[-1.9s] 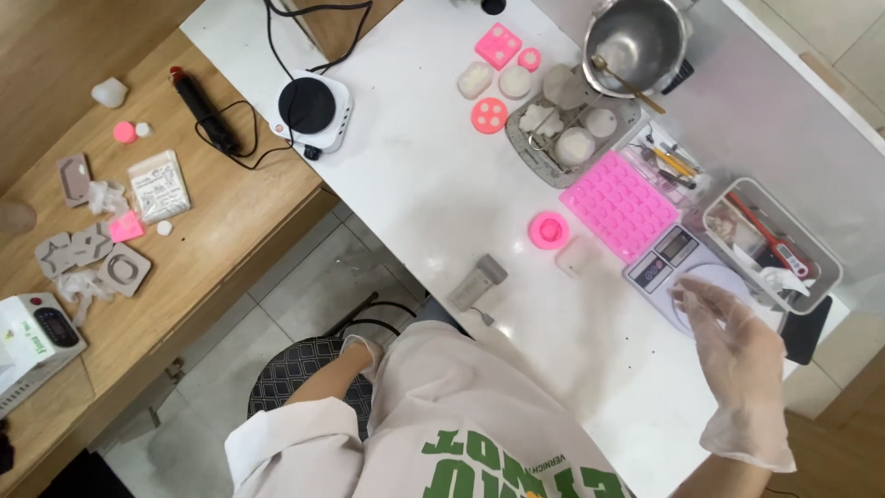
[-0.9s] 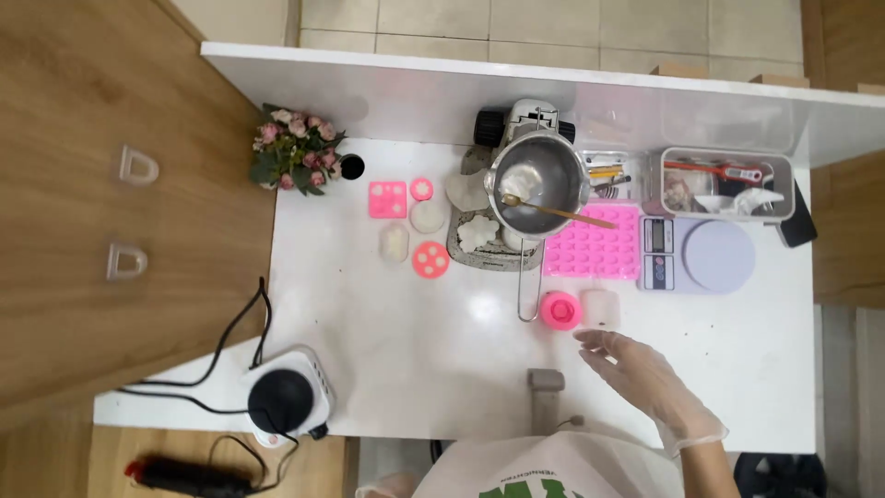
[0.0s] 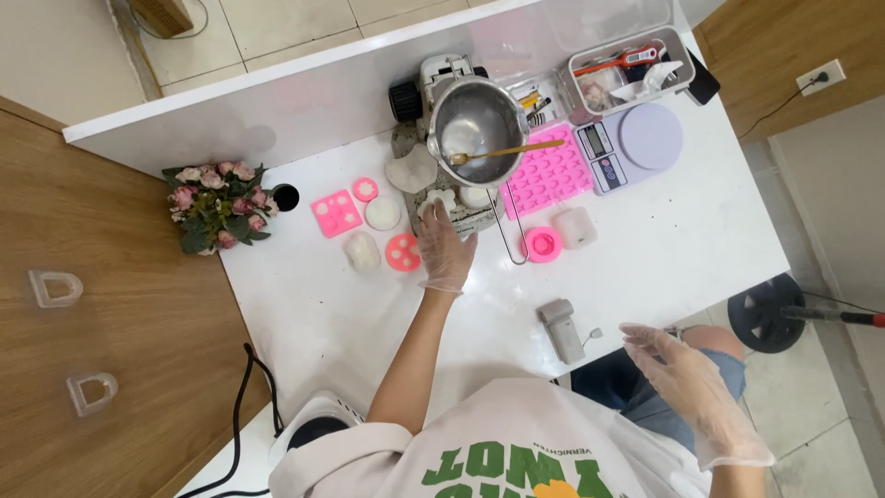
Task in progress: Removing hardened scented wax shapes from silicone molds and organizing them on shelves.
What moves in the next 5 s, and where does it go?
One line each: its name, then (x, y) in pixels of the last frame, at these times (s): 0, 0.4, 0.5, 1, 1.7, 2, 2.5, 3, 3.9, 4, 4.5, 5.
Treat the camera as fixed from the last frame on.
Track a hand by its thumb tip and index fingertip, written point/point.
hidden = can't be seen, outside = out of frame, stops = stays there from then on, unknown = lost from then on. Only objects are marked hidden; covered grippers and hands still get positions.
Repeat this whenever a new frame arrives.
gray square silicone mold: hidden hidden hidden hidden hidden hidden hidden (509, 150) (677, 401) (688, 404) (714, 424) (684, 398)
white round wax disc with hole: hidden hidden hidden hidden hidden hidden hidden (508, 150) (677, 402) (688, 406) (713, 425) (684, 398)
left hand: (475, 231)/(437, 199) (467, 242)/(430, 213) (472, 249)/(435, 221) (495, 205)/(460, 177) (492, 203)/(456, 170) (471, 163)/(443, 152) (478, 160)/(468, 159) (526, 174)/(504, 148) (643, 375)/(644, 356) (653, 381)/(652, 362) (681, 400)/(670, 373) (667, 418)/(660, 377)
right hand: (632, 352)/(632, 337) (628, 344)/(625, 324) (628, 347)/(626, 327) (689, 388)/(678, 366) (723, 398)/(709, 378) (730, 405)/(719, 389) (717, 397)/(706, 378) (709, 370)/(694, 359) (696, 347)/(699, 384) (707, 352)/(706, 387) (754, 379)/(730, 393) (725, 380)/(707, 402)

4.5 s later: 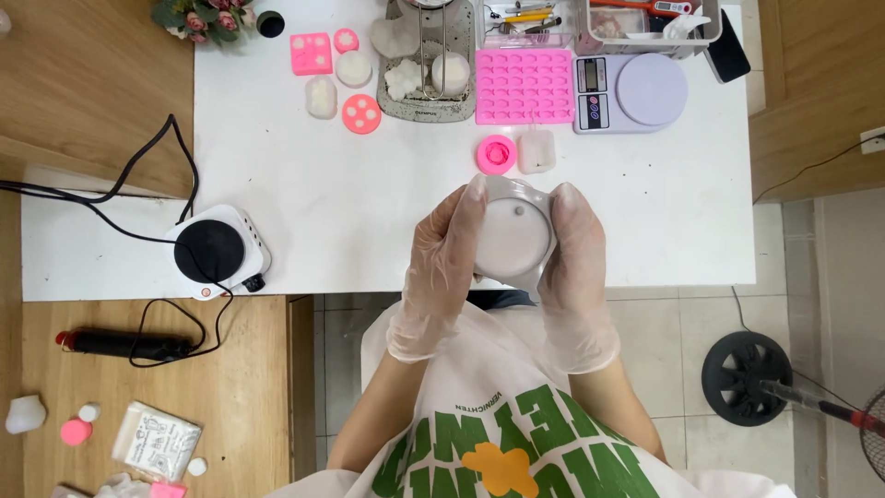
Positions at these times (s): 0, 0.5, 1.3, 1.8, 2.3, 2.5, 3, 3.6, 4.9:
gray square silicone mold: (513, 234) (497, 204) (478, 239) (464, 211) (486, 234) (487, 234) (469, 215) (485, 225) (495, 229)
white round wax disc with hole: (512, 235) (497, 206) (477, 240) (462, 210) (485, 231) (485, 231) (471, 214) (486, 225) (496, 228)
left hand: (482, 184)/(500, 188) (460, 199)/(487, 186) (440, 196)/(469, 207) (423, 199)/(446, 176) (449, 197)/(476, 202) (452, 190)/(480, 201) (435, 206)/(442, 193) (438, 202)/(468, 215) (447, 214)/(475, 205)
right hand: (568, 195)/(550, 223) (546, 202)/(529, 236) (522, 188)/(507, 216) (526, 197)/(505, 233) (524, 174)/(513, 211) (531, 177)/(518, 207) (528, 178)/(507, 214) (535, 179)/(519, 204) (549, 189)/(531, 214)

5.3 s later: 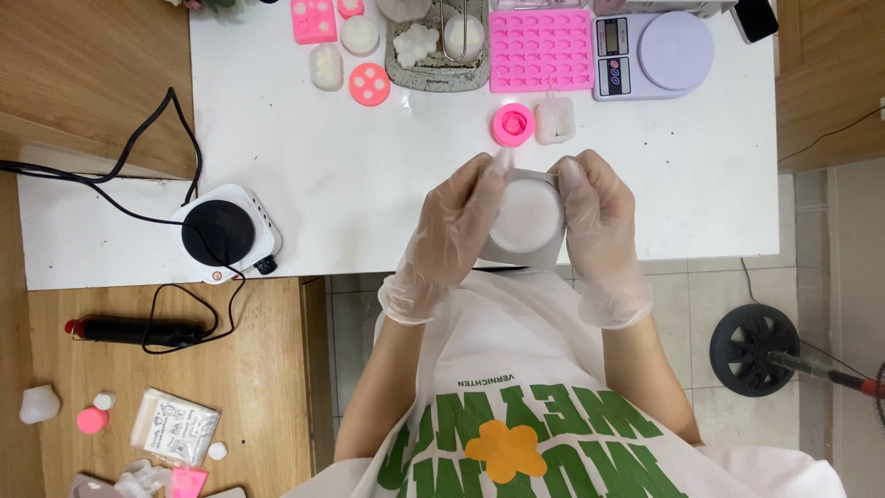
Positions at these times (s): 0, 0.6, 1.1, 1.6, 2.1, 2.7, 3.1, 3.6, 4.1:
gray square silicone mold: (526, 217) (518, 198) (520, 201) (521, 203) (521, 207) (532, 211) (524, 216) stops
white round wax disc with hole: (526, 214) (518, 197) (520, 199) (521, 201) (521, 206) (533, 212) (526, 217) stops
left hand: (486, 168)/(512, 181) (460, 162)/(501, 164) (460, 166)/(501, 177) (469, 185)/(492, 183) (468, 176)/(489, 171) (478, 204)/(494, 191) (492, 222)/(474, 183) (479, 193)/(509, 227) (478, 190)/(509, 221)
right hand: (572, 160)/(550, 188) (586, 177)/(525, 187) (586, 182)/(531, 170) (592, 185)/(535, 172) (597, 188)/(538, 183) (606, 149)/(547, 183) (585, 162)/(548, 205) (595, 180)/(548, 198) (601, 166)/(547, 214)

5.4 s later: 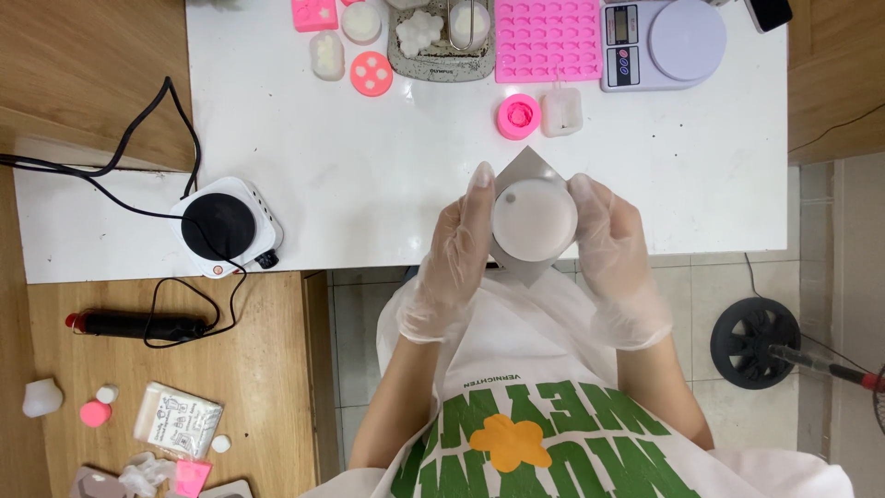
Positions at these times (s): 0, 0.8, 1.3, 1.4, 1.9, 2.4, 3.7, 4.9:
gray square silicone mold: (532, 217) (541, 194) (541, 198) (542, 198) (538, 200) (520, 203) (469, 191) (524, 136)
white round wax disc with hole: (534, 220) (540, 194) (542, 196) (542, 195) (540, 196) (526, 197) (554, 162) (495, 220)
left hand: (474, 202)/(482, 176) (485, 169)/(520, 173) (474, 170)/(520, 181) (474, 172)/(519, 181) (469, 179)/(515, 174) (463, 187)/(493, 168) (453, 190)/(447, 186) (518, 185)/(534, 159)
right hand: (591, 183)/(561, 224) (612, 186)/(542, 204) (610, 186)/(554, 179) (609, 186)/(559, 182) (602, 189)/(552, 194) (566, 184)/(550, 175) (573, 157)/(555, 167) (539, 200)/(560, 80)

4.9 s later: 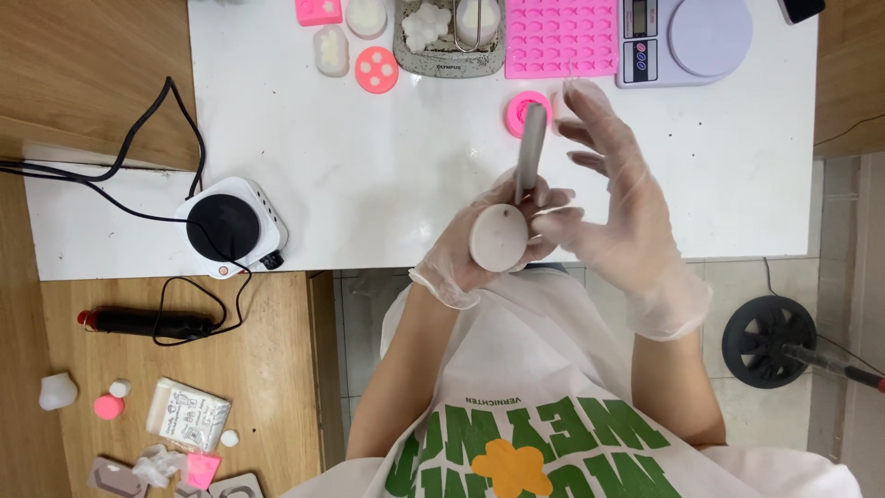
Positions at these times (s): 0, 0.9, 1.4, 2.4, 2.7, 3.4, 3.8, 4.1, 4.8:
gray square silicone mold: (530, 149) (604, 156) (596, 201) (624, 152) (635, 133) hidden hidden hidden hidden
white round wax disc with hole: (498, 238) (506, 255) (464, 236) (467, 220) (509, 188) (747, 133) (786, 167) (869, 151) outside
left hand: (522, 202)/(540, 174) (504, 181)/(558, 197) (455, 186)/(483, 182) (444, 170)/(487, 152) (454, 127)/(528, 98) (734, 1)/outside (831, 8)/outside (881, 53)/outside unknown
right hand: (543, 222)/(567, 98) (625, 182)/(627, 147) (600, 207)/(610, 197) (634, 141)/(630, 128) (639, 102)/(655, 76) (656, 164)/outside (653, 189)/outside (687, 169)/outside unknown

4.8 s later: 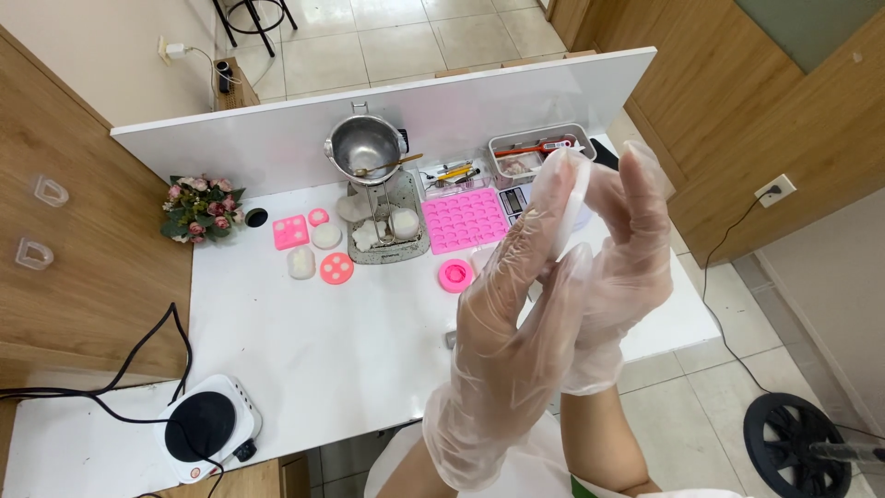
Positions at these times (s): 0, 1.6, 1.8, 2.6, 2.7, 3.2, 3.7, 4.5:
white round wax disc with hole: (573, 205) (471, 256) (465, 253) (506, 267) (511, 269) (531, 266) (491, 268) (411, 236)
left hand: (582, 276)/(564, 173) (414, 224)/(466, 173) (492, 265)/(437, 215) (494, 270)/(454, 230) (502, 275)/(463, 228) (524, 278)/(499, 224) (484, 278)/(454, 243) (380, 217)/(402, 192)
right hand: (534, 227)/(630, 160) (449, 283)/(515, 199) (465, 300)/(473, 205) (543, 288)/(513, 236) (550, 287)/(526, 233) (541, 305)/(554, 234) (509, 263)/(503, 237) (456, 193)/(460, 172)

